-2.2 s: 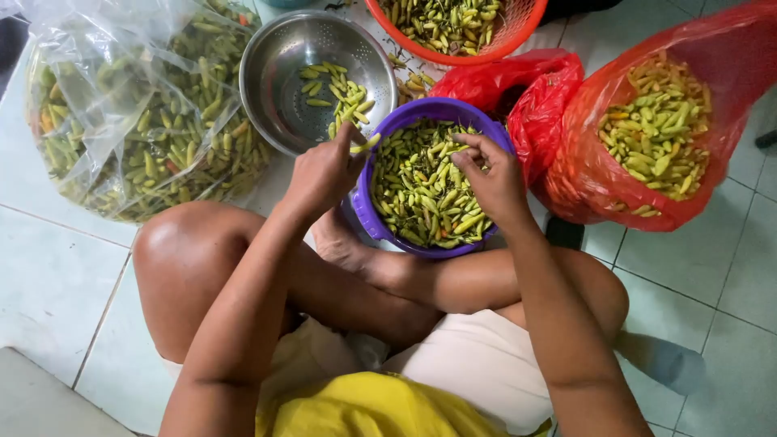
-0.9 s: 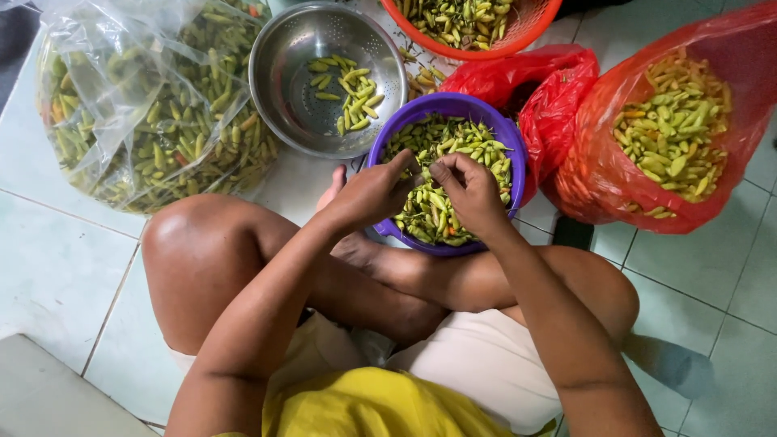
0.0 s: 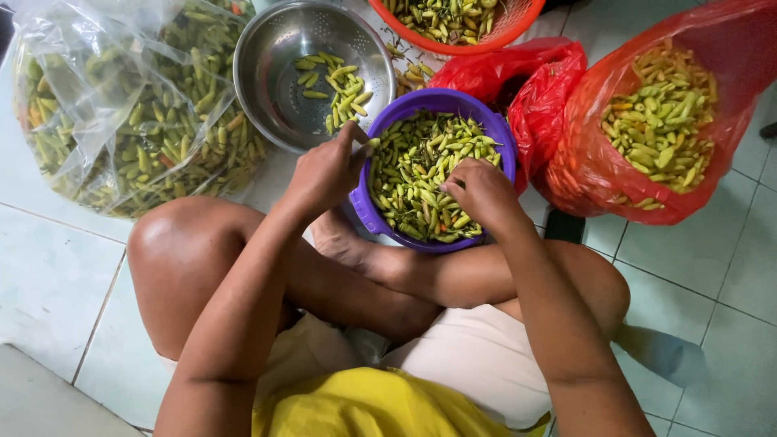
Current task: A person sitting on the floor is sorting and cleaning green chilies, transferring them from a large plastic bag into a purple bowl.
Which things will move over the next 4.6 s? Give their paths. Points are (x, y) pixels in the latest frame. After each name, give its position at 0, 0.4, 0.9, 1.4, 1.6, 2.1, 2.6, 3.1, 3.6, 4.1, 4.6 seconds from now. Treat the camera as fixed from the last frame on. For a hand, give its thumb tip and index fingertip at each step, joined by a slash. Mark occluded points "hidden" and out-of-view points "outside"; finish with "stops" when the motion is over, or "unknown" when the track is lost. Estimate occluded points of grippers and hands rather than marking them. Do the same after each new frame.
green chili: hidden hidden (451, 163) (439, 170) (424, 173) (407, 177) (412, 187) hidden hidden hidden hidden
green chili: hidden hidden hidden hidden hidden hidden hidden hidden hidden (434, 181) (412, 176)
left hand: (363, 154)/(362, 141) (362, 153)/(359, 141) (351, 150)/(347, 136) (353, 149)/(350, 123) (382, 177)/(387, 148) (396, 188)/(400, 176) (392, 195)/(403, 185) (387, 191)/(396, 177) (385, 189)/(396, 174) (385, 188)/(396, 175) (388, 176)/(394, 161)
right hand: (446, 188)/(450, 189) (422, 190)/(428, 173) (454, 158)/(450, 144) (451, 181)/(444, 164) (437, 177)/(432, 167) (418, 175)/(419, 171) (422, 185)/(418, 190) (500, 145)/(496, 131) (485, 163)/(493, 156) (444, 186)/(438, 174) (426, 180)/(426, 170)

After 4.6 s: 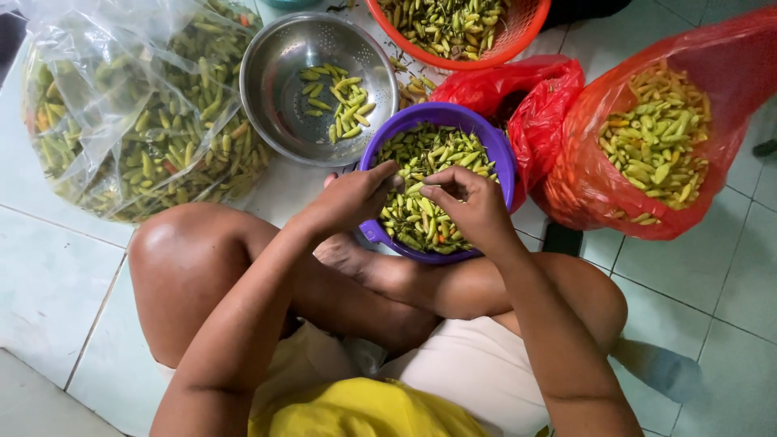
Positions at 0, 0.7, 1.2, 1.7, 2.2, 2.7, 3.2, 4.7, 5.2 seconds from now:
green chili: (414, 188) (412, 183) (418, 180) (399, 173) hidden hidden hidden hidden hidden
green chili: hidden hidden hidden hidden hidden (462, 196) (429, 182) (379, 156) hidden
left hand: (389, 187)/(396, 173) (403, 181)/(400, 191) (402, 195)/(410, 182) (396, 182)/(402, 172) (336, 124)/(341, 106) (346, 144)/(337, 101) (391, 180)/(404, 154) (372, 172)/(375, 154) (400, 192)/(413, 167)
right hand: (427, 192)/(428, 182) (418, 187)/(418, 186) (430, 177)/(431, 172) (460, 166)/(463, 157) (433, 211)/(432, 197) (469, 205)/(458, 193) (442, 182)/(441, 169) (424, 210)/(420, 197) (431, 181)/(432, 169)

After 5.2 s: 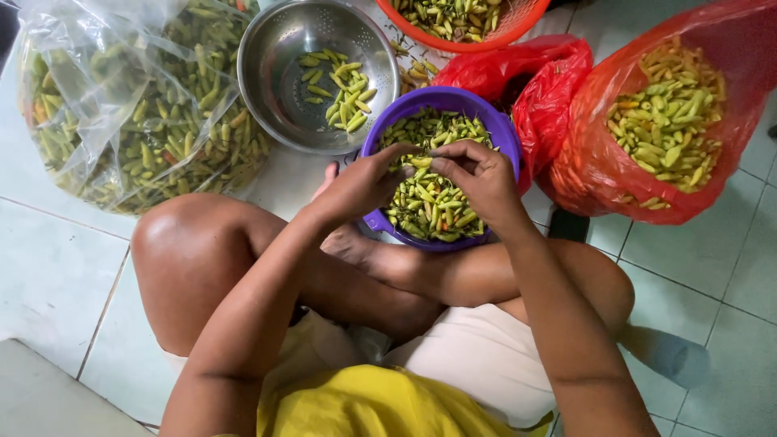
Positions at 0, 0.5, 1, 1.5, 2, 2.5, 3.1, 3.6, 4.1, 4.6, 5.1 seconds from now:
green chili: (420, 161) (421, 170) (416, 181) (375, 127) hidden hidden hidden hidden hidden hidden hidden
green chili: hidden hidden hidden hidden (422, 166) (420, 170) (401, 165) hidden hidden hidden hidden
green chili: hidden hidden hidden hidden hidden hidden hidden hidden (408, 180) (384, 149) hidden
left hand: (403, 177)/(415, 151) (411, 174)/(417, 173) (413, 184)/(416, 181) (373, 144)/(380, 127) (414, 174)/(419, 164) (409, 177)/(414, 170) (392, 177)/(395, 164) (402, 196)/(408, 185) (399, 185)/(405, 175) (372, 159)/(381, 149) (333, 123)/(306, 65)
right hand: (434, 165)/(435, 153) (434, 169)/(438, 160) (460, 158)/(471, 147) (431, 188)/(435, 182) (433, 165)/(435, 160) (435, 162)/(429, 162) (423, 186)/(423, 175) (445, 167)/(433, 154) (417, 179)/(417, 177) (414, 190)/(407, 185) (403, 169)/(396, 134)

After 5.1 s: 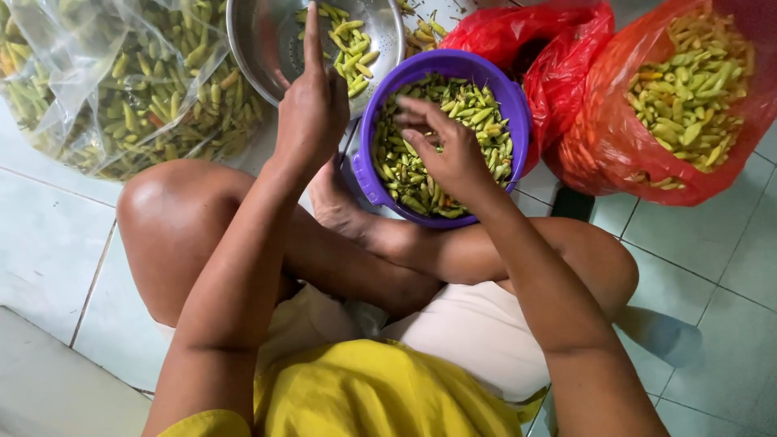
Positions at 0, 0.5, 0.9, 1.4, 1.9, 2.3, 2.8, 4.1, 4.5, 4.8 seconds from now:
green chili: hidden hidden (424, 126) (428, 135) (413, 134) (393, 104) hidden hidden hidden hidden
green chili: hidden hidden hidden hidden hidden hidden (411, 136) (368, 81) hidden hidden
left hand: (332, 85)/(301, 15) (351, 94)/(358, 42) (407, 138)/(425, 118) (413, 144)/(417, 139) (396, 142)/(408, 127) (380, 123)/(387, 102) (394, 132)/(398, 119) (362, 79)/(361, 85) (342, 69)/(333, 49) (359, 94)/(347, 47)
right hand: (408, 138)/(401, 98) (402, 171)/(407, 166) (437, 133)/(435, 128) (442, 126)/(439, 133) (452, 125)/(445, 133) (395, 182)/(397, 167) (425, 147)/(423, 134) (401, 176)/(393, 164) (401, 179)/(397, 165) (422, 151)/(420, 134)

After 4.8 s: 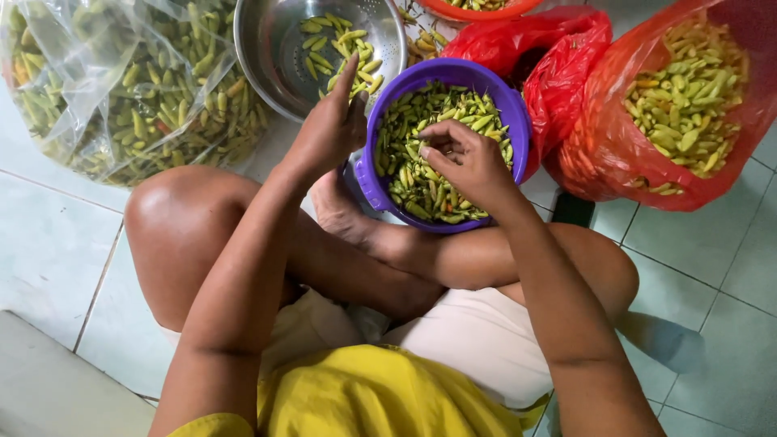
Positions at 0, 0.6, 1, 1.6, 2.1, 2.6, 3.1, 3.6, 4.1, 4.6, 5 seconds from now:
green chili: (424, 148) (422, 127) (398, 101) (400, 102) (417, 124) (422, 115) (417, 105) (374, 68) hidden hidden hidden
yellow-orange chili: hidden hidden hidden hidden (427, 133) (429, 123) (424, 116) (383, 77) (372, 79) stops
green chili: hidden hidden hidden hidden hidden hidden hidden hidden (430, 147) (423, 133) (423, 130)
left hand: (364, 100)/(354, 55) (413, 139)/(418, 133) (397, 110)/(396, 113) (398, 112)/(401, 110) (414, 133)/(418, 126) (417, 117)/(429, 127) (414, 113)/(424, 118) (372, 78)/(382, 83) (344, 70)/(328, 34) (419, 124)/(413, 129) (421, 131)/(412, 122)
right hand: (426, 156)/(424, 140) (430, 132)/(433, 126) (409, 143)/(413, 138) (390, 166)/(392, 149) (439, 127)/(441, 123) (437, 119)/(441, 122) (465, 116)/(459, 111) (404, 166)/(421, 168) (432, 150)/(435, 142) (439, 141)/(438, 134) (435, 139)/(436, 129)

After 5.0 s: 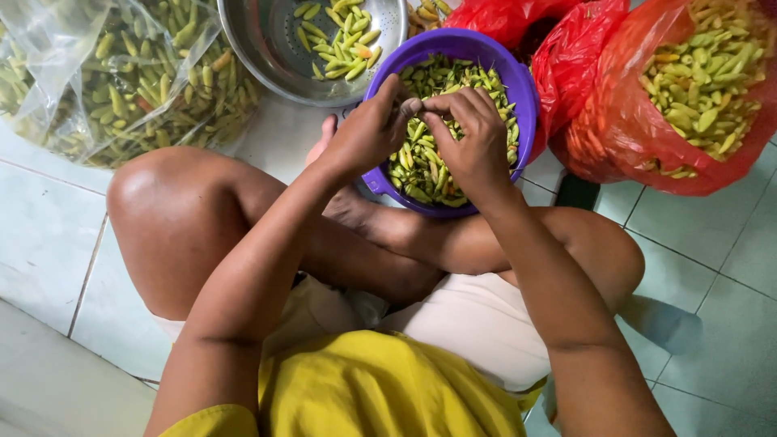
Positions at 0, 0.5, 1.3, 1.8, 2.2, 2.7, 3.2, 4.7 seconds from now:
green chili: (416, 109) (363, 76) hidden hidden hidden hidden hidden hidden
green chili: hidden hidden (412, 112) (414, 109) (419, 109) (377, 70) hidden hidden
green chili: hidden hidden hidden hidden hidden hidden (414, 115) (346, 63)
left hand: (414, 110)/(404, 100) (384, 75)/(373, 78) (387, 92)/(397, 69) (408, 120)/(409, 109) (404, 125)/(410, 108) (367, 91)/(362, 71) (399, 116)/(407, 101) (364, 65)/(356, 64)
right hand: (429, 119)/(430, 107) (419, 132)/(412, 120) (439, 102)/(432, 95) (430, 108)/(431, 101) (439, 102)/(432, 108) (432, 127)/(428, 122) (426, 119)/(428, 116) (413, 167)/(404, 142)

